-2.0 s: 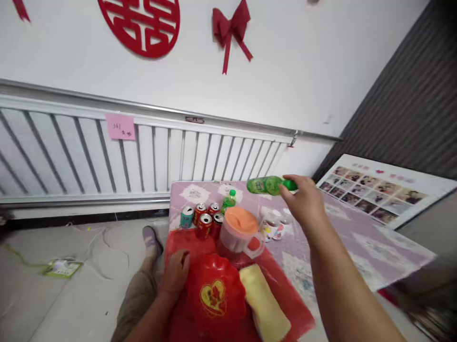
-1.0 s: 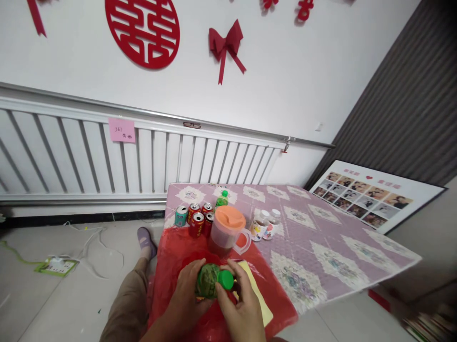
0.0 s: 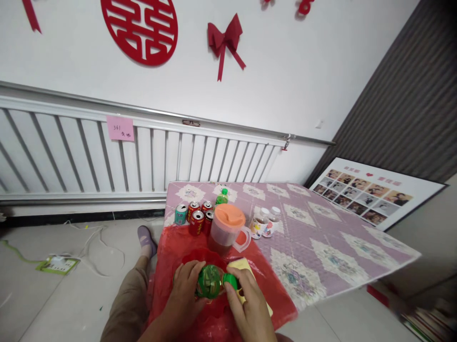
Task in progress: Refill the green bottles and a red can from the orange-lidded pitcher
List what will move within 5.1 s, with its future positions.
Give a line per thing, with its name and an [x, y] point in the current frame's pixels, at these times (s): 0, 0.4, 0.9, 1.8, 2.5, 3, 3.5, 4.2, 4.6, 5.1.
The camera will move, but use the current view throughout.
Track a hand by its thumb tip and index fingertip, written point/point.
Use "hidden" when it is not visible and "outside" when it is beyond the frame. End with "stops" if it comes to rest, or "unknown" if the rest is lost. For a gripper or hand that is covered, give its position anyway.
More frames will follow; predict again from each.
green plastic bottle: [208, 282] [204, 280] [203, 282] [203, 283] [189, 258] [191, 251] [196, 260] stops
green bottle cap: [231, 282] [230, 282] [232, 287] [233, 288] [256, 280] [251, 285] [264, 294] [267, 288] [266, 289] hidden
left hand: [198, 293]/[204, 265] [195, 291]/[203, 264] [195, 291]/[204, 266] [195, 290]/[204, 266] [194, 270]/[185, 246] [196, 262]/[188, 243] [202, 271]/[193, 252] stops
right hand: [228, 282]/[225, 271] [226, 287]/[231, 265] [231, 290]/[227, 272] [230, 289]/[232, 270] [251, 279]/[255, 265] [249, 287]/[250, 276] [260, 292]/[263, 286] [263, 288]/[265, 286] [266, 272]/[266, 273] [247, 229]/[241, 235]

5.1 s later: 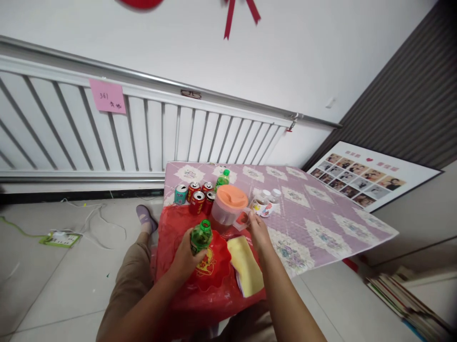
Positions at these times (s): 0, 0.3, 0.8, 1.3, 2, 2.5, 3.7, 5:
orange-lidded pitcher: [228, 208] [228, 208] [228, 208] [229, 209] [229, 208] [229, 208] [229, 208] [253, 201]
right hand: [251, 211]/[244, 215] [248, 207]/[243, 216] [246, 206]/[243, 217] [245, 206]/[243, 217] [245, 207]/[242, 217] [245, 207]/[242, 217] [245, 207]/[244, 218] [281, 192]/[287, 206]

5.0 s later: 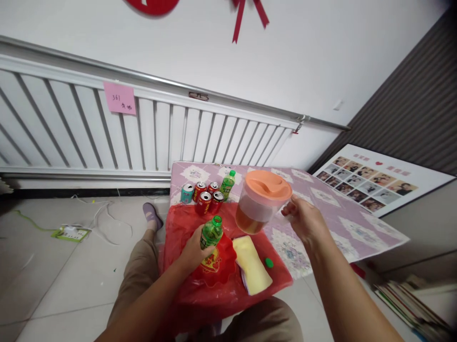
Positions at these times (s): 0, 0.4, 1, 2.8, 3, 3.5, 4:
orange-lidded pitcher: [261, 201] [265, 224] [258, 231] [252, 225] stops
right hand: [289, 194]/[294, 207] [293, 209]/[296, 224] [277, 210]/[281, 220] [260, 199]/[277, 210] [260, 199]/[277, 210] [260, 196]/[275, 208] [259, 195]/[275, 205]

